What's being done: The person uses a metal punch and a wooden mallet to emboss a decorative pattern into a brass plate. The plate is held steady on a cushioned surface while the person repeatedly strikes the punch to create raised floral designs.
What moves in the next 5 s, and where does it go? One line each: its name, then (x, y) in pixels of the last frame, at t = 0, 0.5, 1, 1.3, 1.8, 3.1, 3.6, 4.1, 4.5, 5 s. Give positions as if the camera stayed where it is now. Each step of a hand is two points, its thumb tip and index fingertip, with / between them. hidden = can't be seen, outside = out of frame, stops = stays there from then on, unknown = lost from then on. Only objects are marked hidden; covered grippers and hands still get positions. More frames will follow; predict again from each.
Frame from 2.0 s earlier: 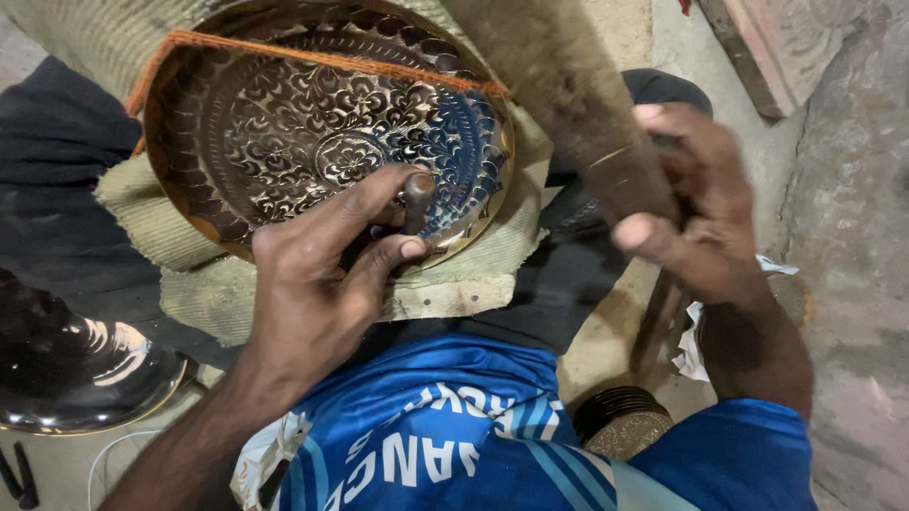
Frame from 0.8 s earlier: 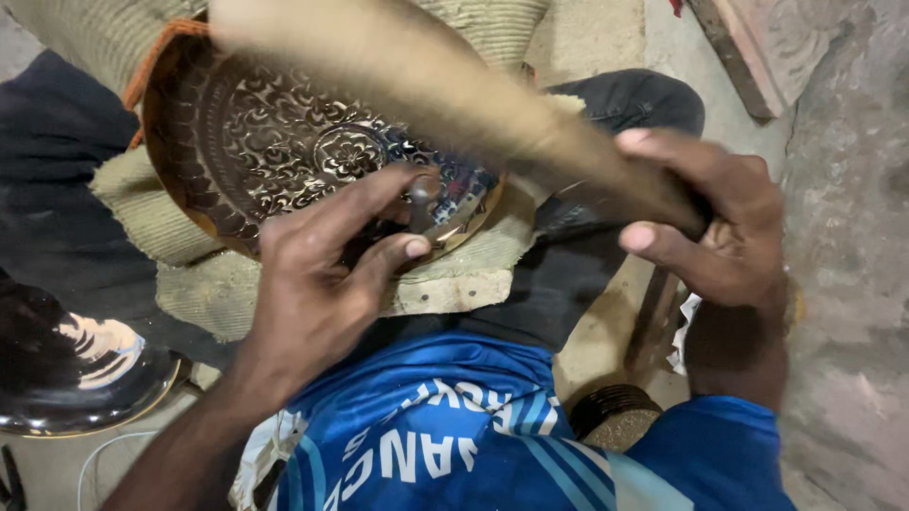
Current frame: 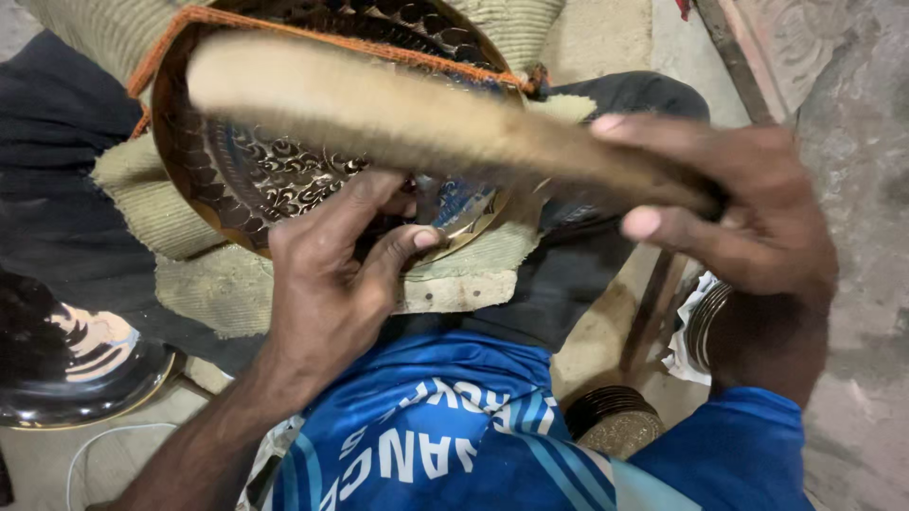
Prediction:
wooden mallet: (447, 128) (540, 88) (589, 90) (456, 141) (518, 80) (578, 72) (456, 136) (465, 134) (474, 92) (797, 70)
metal punch: (426, 203) (427, 190) (431, 191) (427, 206) (442, 195) (428, 184) (425, 198) (427, 198) (437, 190) (444, 181)
left hand: (431, 227)/(430, 171) (423, 225)/(420, 155) (425, 228)/(425, 164) (423, 222)/(426, 178) (431, 234)/(437, 170) (433, 221)/(423, 151) (426, 222)/(419, 175) (431, 225)/(427, 170) (429, 229)/(428, 169) (446, 223)/(443, 148)
right hand: (625, 232)/(611, 135) (639, 215)/(638, 110) (662, 198)/(685, 80) (601, 254)/(589, 156) (627, 219)/(669, 109) (640, 214)/(633, 122) (642, 232)/(623, 150) (616, 227)/(606, 131) (649, 213)/(652, 116) (644, 218)/(688, 120)

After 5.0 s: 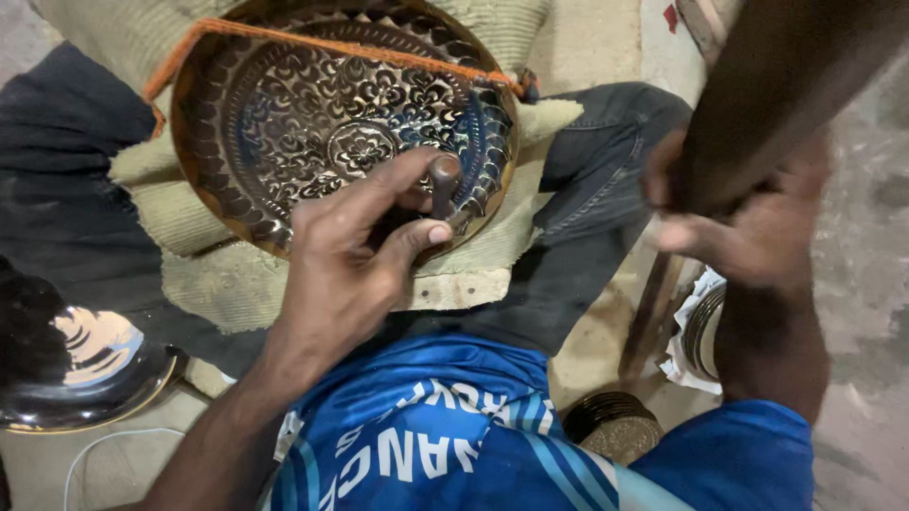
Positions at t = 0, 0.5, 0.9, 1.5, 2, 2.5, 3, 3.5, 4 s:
wooden mallet: (781, 78) (609, 67) (657, 59) (477, 89) (589, 52) (595, 50) (566, 41) (549, 61) (500, 115)
metal punch: (443, 187) (435, 182) (436, 178) (437, 180) (442, 179) (449, 180) (353, 185) (329, 101) (421, 192)
embossed brass plate: (345, 131) (345, 131) (345, 131) (345, 131) (345, 131) (345, 131) (360, 124) (369, 118) (335, 139)
left hand: (445, 228)/(443, 155) (438, 221)/(426, 150) (442, 219)/(429, 146) (438, 218)/(429, 149) (443, 214)/(440, 148) (439, 220)/(444, 155) (386, 208)/(358, 160) (351, 155)/(318, 64) (413, 223)/(430, 162)
right hand: (639, 222)/(679, 127) (648, 166)/(670, 97) (610, 179)/(619, 120) (655, 180)/(637, 106) (629, 167)/(663, 98) (633, 180)/(659, 113) (552, 156)/(603, 100) (511, 186)/(553, 148) (567, 252)/(597, 173)

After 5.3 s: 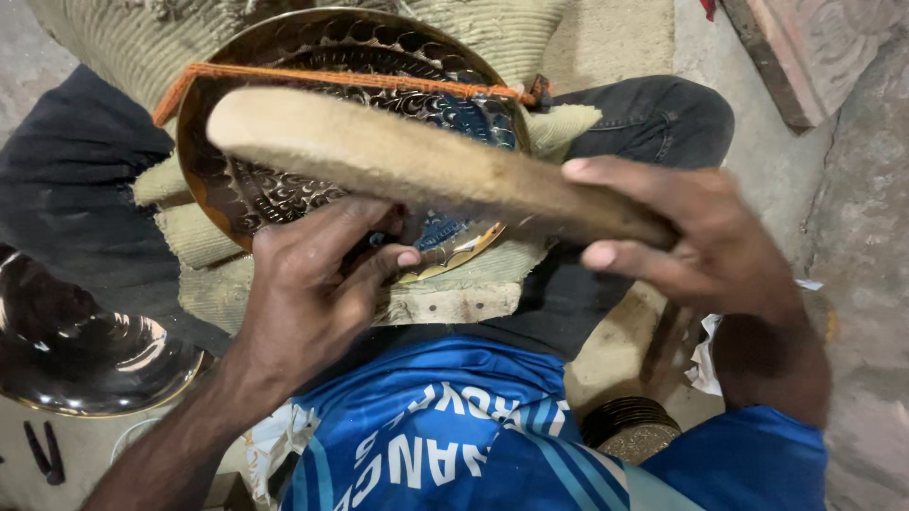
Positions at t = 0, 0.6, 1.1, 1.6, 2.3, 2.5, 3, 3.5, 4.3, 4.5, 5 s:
wooden mallet: (433, 163) (479, 100) (489, 136) (499, 117) (537, 105) (538, 99) (431, 156) (440, 159) (473, 114) (554, 130) (725, 80)
metal punch: (411, 229) (414, 215) (418, 219) (426, 215) (421, 207) (420, 206) (417, 216) (415, 222) (424, 204) stops
left hand: (408, 244)/(414, 197) (397, 250)/(404, 181) (403, 253)/(415, 188) (411, 248)/(422, 190) (415, 238)/(419, 177) (415, 242)/(416, 181) (412, 242)/(412, 181) (409, 242)/(413, 192) (422, 244)/(421, 174) (416, 244)/(414, 176) (423, 242)/(422, 174)
right hand: (576, 267)/(565, 176) (600, 249)/(590, 171) (605, 268)/(615, 178) (603, 257)/(639, 169) (619, 243)/(615, 151) (603, 222)/(637, 96) (609, 272)/(600, 190) (583, 260)/(571, 172) (609, 255)/(639, 162) (621, 227)/(632, 136) (701, 207)/(744, 110)

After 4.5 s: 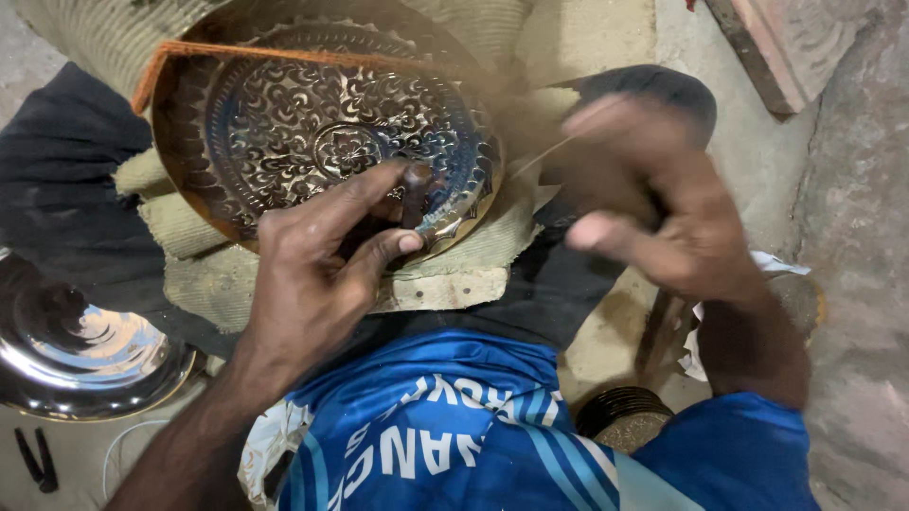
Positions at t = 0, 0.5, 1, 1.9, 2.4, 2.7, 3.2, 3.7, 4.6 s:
wooden mallet: (540, 121) (704, 66) (511, 72) (535, 87) (438, 128) (446, 134) (472, 78) (567, 71) (450, 136)
metal punch: (415, 196) (414, 194) (414, 191) (418, 189) (421, 199) (420, 200) (426, 187) (431, 189) (438, 207)
left hand: (407, 240)/(402, 171) (413, 237)/(410, 168) (414, 230)/(404, 163) (411, 232)/(408, 169) (427, 228)/(419, 167) (422, 219)/(418, 168) (427, 227)/(418, 158) (426, 226)/(422, 161) (445, 231)/(444, 179)
right hand: (608, 216)/(616, 124) (686, 192)/(725, 95) (606, 203)/(602, 95) (607, 217)/(606, 114) (586, 233)/(577, 144) (611, 227)/(591, 136) (626, 211)/(618, 111) (633, 224)/(616, 138) (597, 246)/(586, 143)

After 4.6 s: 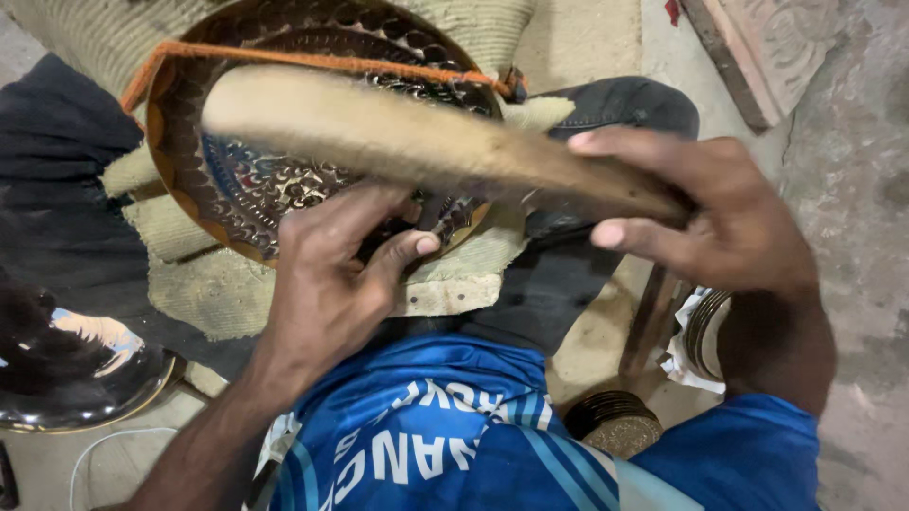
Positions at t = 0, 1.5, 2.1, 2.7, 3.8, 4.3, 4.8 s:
wooden mallet: (440, 142) (560, 79) (710, 59) (627, 75) (568, 73) (607, 77) (554, 64)
metal punch: (428, 213) (433, 192) (437, 184) (433, 180) (440, 183) (444, 184) (359, 196)
left hand: (434, 236)/(435, 185) (429, 235)/(427, 170) (438, 232)/(431, 159) (440, 221)/(429, 144) (441, 222)/(437, 156) (436, 228)/(435, 160) (384, 232)/(350, 160)
right hand: (585, 253)/(574, 152) (630, 234)/(608, 150) (662, 179)/(712, 58) (634, 203)/(642, 96) (644, 209)/(663, 111) (621, 233)/(613, 136) (521, 173)/(572, 136)

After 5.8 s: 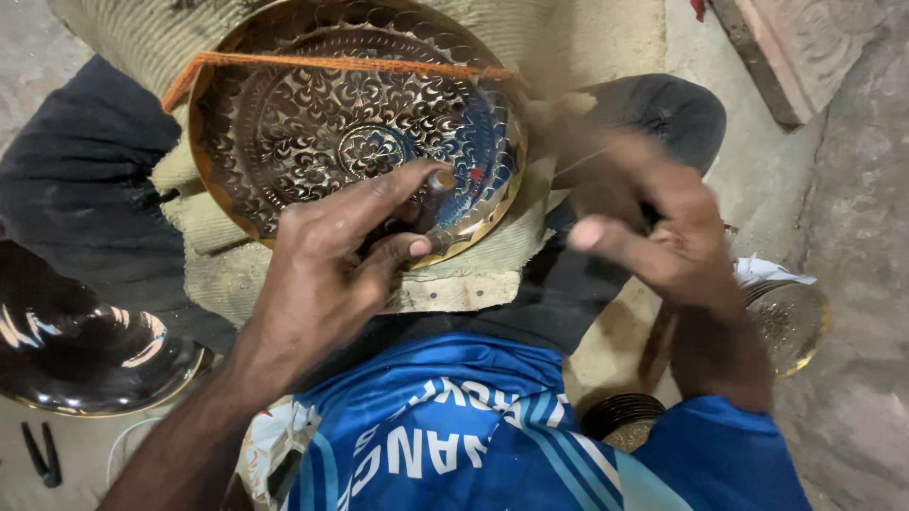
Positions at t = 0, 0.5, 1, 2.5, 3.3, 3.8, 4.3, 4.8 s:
wooden mallet: (568, 128) (623, 95) (435, 143) (495, 97) (528, 109) (456, 133) (465, 131) (468, 114)
left hand: (421, 242)/(435, 173) (421, 234)/(427, 168) (425, 230)/(426, 187) (440, 242)/(442, 175) (433, 226)/(433, 156) (431, 210)/(430, 154) (433, 219)/(433, 159) (443, 219)/(448, 167)
right hand: (585, 240)/(590, 152) (599, 209)/(605, 148) (586, 250)/(567, 177) (640, 236)/(643, 152) (633, 228)/(610, 162) (600, 245)/(583, 163) (603, 234)/(591, 149) (626, 234)/(620, 147)

